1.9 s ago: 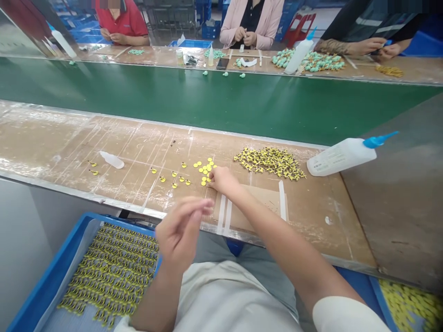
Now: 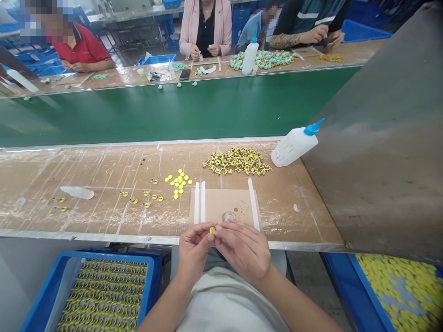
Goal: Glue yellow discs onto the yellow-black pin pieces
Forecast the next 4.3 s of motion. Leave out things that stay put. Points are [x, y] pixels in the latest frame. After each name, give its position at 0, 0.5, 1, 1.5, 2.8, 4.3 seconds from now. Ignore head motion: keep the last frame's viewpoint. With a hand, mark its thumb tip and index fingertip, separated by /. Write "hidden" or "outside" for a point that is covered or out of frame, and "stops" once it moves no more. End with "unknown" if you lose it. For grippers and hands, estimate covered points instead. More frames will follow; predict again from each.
yellow disc: [213, 231] [192, 221] [190, 221] [195, 226] [204, 217] [204, 217]
yellow-black pin piece: hidden hidden [232, 178] [228, 175] [230, 215] [227, 216]
left hand: [214, 235]/[211, 226] [191, 223]/[189, 216] [190, 225]/[188, 217] [194, 230]/[193, 221] [204, 219]/[203, 212] [203, 219]/[203, 212]
right hand: [218, 239]/[213, 232] [230, 175]/[229, 170] [232, 180]/[232, 177] [233, 178]/[232, 179] [235, 219]/[231, 216] [235, 222]/[228, 217]

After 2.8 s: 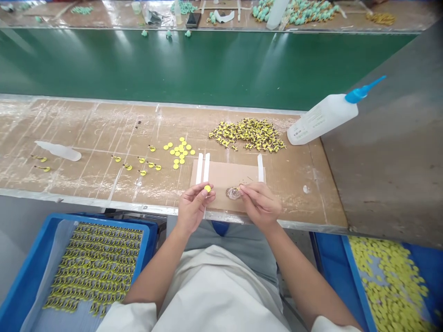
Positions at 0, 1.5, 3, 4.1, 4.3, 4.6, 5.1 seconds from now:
yellow disc: [208, 188] [208, 189] [225, 212] [227, 215] stops
yellow-black pin piece: [237, 188] [234, 189] [246, 210] [235, 215] stops
left hand: [208, 191]/[207, 184] [207, 190]/[207, 184] [225, 214]/[225, 203] [226, 217]/[226, 206] [227, 216]/[225, 206] [227, 217]/[225, 206] [231, 218]/[229, 207]
right hand: [242, 193]/[240, 189] [241, 197]/[236, 190] [254, 207]/[252, 200] [242, 220]/[246, 214] stops

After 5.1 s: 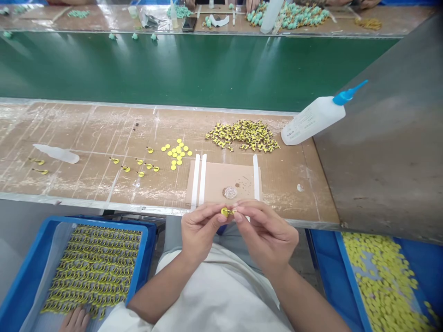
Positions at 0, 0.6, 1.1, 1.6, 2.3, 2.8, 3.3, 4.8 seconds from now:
yellow disc: [224, 211] [225, 212] [224, 213] [228, 212] [228, 212] [230, 215] [227, 216] [227, 240]
yellow-black pin piece: [230, 212] [230, 212] [227, 212] [231, 211] [231, 211] [233, 214] [231, 215] [226, 233]
left hand: [226, 216]/[224, 206] [226, 217]/[226, 207] [225, 218]/[223, 206] [228, 218]/[231, 206] [228, 217]/[230, 205] [229, 224]/[235, 210] [227, 223]/[233, 209] [232, 244]/[223, 239]
right hand: [237, 215]/[238, 214] [237, 214]/[237, 214] [234, 212]/[233, 209] [238, 213]/[240, 212] [237, 212]/[239, 210] [239, 216]/[243, 213] [236, 216]/[238, 213] [224, 234]/[227, 221]

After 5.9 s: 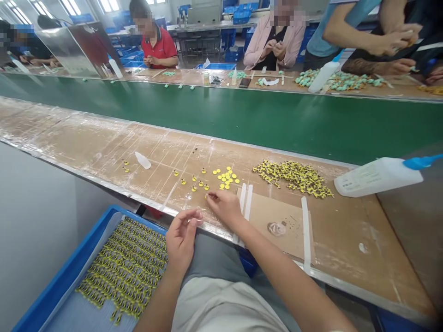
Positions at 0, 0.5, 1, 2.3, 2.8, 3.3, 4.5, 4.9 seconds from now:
yellow disc: [222, 186] [222, 186] [222, 186] [260, 217] hidden hidden [260, 216] [260, 216]
yellow-black pin piece: hidden hidden hidden [278, 188] [281, 190] [304, 201] [290, 224] [287, 224]
right hand: [209, 196]/[208, 196] [205, 194]/[204, 191] [291, 191]/[289, 190] [283, 189]/[281, 188] [284, 192]/[283, 192] [307, 202]/[303, 199] [295, 227]/[294, 225] [291, 228]/[290, 225]

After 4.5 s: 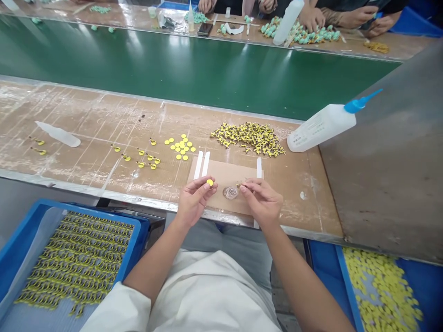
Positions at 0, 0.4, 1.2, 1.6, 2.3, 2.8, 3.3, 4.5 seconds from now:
yellow-black pin piece: [238, 186] [237, 187] [231, 190] [232, 190] [234, 189] [240, 186] [251, 190] [232, 191]
right hand: [243, 188]/[242, 186] [240, 190]/[239, 187] [235, 192]/[234, 190] [236, 192]/[234, 191] [239, 195]/[232, 190] [242, 192]/[242, 186] [254, 187]/[255, 185] [236, 192]/[238, 189]

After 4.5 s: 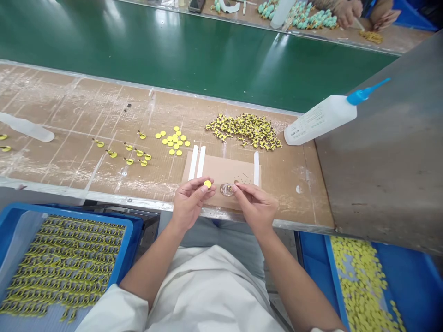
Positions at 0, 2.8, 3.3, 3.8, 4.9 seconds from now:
yellow disc: [208, 184] hidden [225, 233] [233, 221] [238, 221]
yellow-black pin piece: [230, 188] [294, 197] [272, 201] [256, 219] [249, 222]
left hand: [208, 187]/[207, 178] outside [225, 238]/[224, 226] [233, 224]/[235, 212] [237, 224]/[239, 213]
right hand: [235, 189]/[236, 185] [297, 190]/[290, 192] [283, 195]/[275, 192] [263, 220]/[267, 215] [253, 224]/[259, 219]

